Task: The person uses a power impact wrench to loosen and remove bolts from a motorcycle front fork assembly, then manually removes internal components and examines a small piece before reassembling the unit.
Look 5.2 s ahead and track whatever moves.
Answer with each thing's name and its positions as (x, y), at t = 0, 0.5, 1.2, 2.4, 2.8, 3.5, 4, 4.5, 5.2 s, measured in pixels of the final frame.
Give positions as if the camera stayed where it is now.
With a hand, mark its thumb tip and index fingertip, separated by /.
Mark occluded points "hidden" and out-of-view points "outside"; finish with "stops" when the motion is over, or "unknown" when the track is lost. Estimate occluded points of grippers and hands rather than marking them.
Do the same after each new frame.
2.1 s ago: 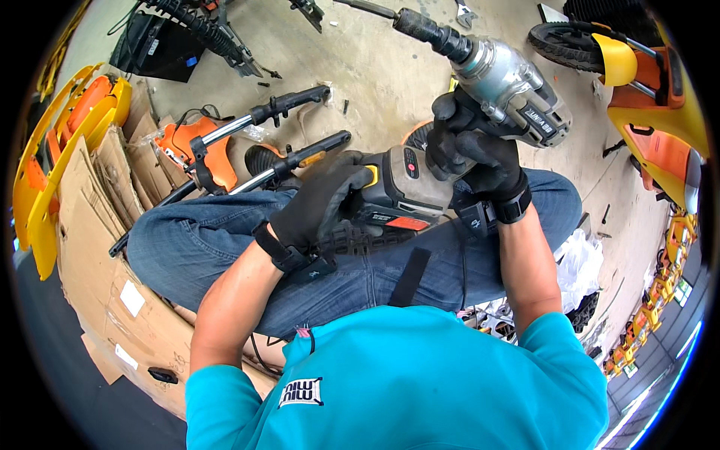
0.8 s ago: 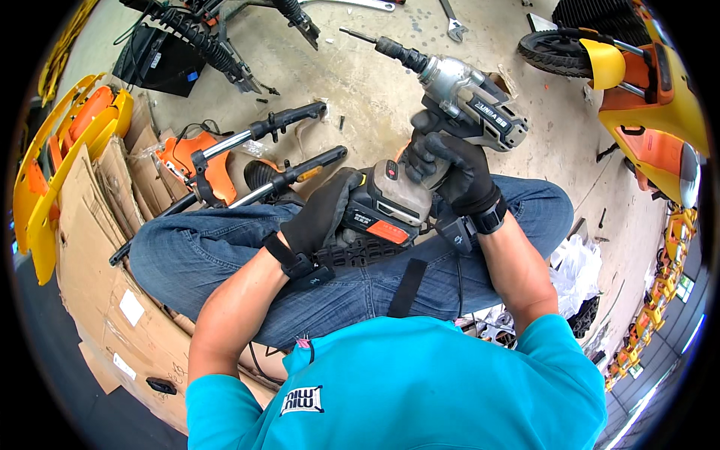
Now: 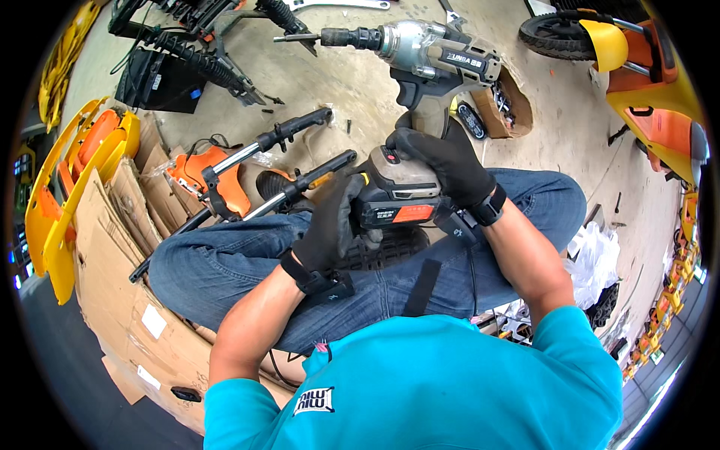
grey cordless impact wrench: (430, 79) (496, 64) (486, 77) (501, 86) (476, 87) (483, 111) (475, 114) (471, 117) (462, 127)
black battery pack with orange label: (394, 205) (331, 147) (366, 176) (384, 205) (389, 212) (388, 213) (387, 210) (386, 212) (389, 216)
metal screwdriver bit: (297, 38) hidden hidden hidden outside (385, 13) (380, 23) (367, 31) (345, 48)
left hand: (355, 171)/(377, 178) (274, 136)/(304, 122) (331, 149)/(361, 156) (364, 175)/(385, 164) (363, 174)/(380, 169) (364, 168)/(381, 171) (369, 172)/(378, 179) (370, 167)/(388, 184) (372, 194)/(380, 167)
right hand: (406, 139)/(398, 126) (463, 99)/(450, 105) (440, 127)/(434, 126) (444, 144)/(435, 138) (435, 147)/(419, 119) (458, 146)/(437, 115) (454, 144)/(429, 116) (456, 145)/(427, 112) (441, 157)/(415, 120)

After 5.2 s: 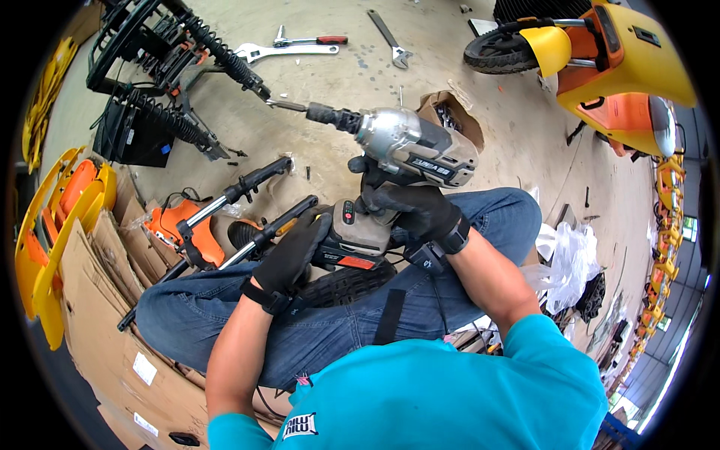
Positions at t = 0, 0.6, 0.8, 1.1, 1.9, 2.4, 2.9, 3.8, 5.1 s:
grey cordless impact wrench: (399, 163) (369, 196) (369, 198) (375, 195) (365, 199) (375, 171) (377, 167) (376, 168) (371, 181)
black battery pack with orange label: (347, 253) (338, 274) (337, 272) (341, 266) (346, 262) (340, 271) (340, 279) (342, 284) (347, 290)
metal screwdriver bit: (288, 106) (246, 180) (242, 184) (227, 183) hidden hidden hidden hidden (263, 179)
left hand: (329, 234)/(334, 209) (251, 182)/(269, 160) (239, 181)/(264, 165) (224, 180)/(245, 169) (253, 186)/(266, 179) (263, 187)/(274, 182) (270, 190)/(283, 188) (277, 194)/(289, 189) (245, 183)/(263, 166)
right hand: (381, 194)/(357, 163) (352, 231)/(334, 206) (353, 233)/(334, 208) (354, 228)/(340, 205) (351, 228)/(338, 204) (360, 196)/(336, 174) (364, 192)/(339, 182) (365, 197)/(340, 186) (367, 215)/(339, 193)

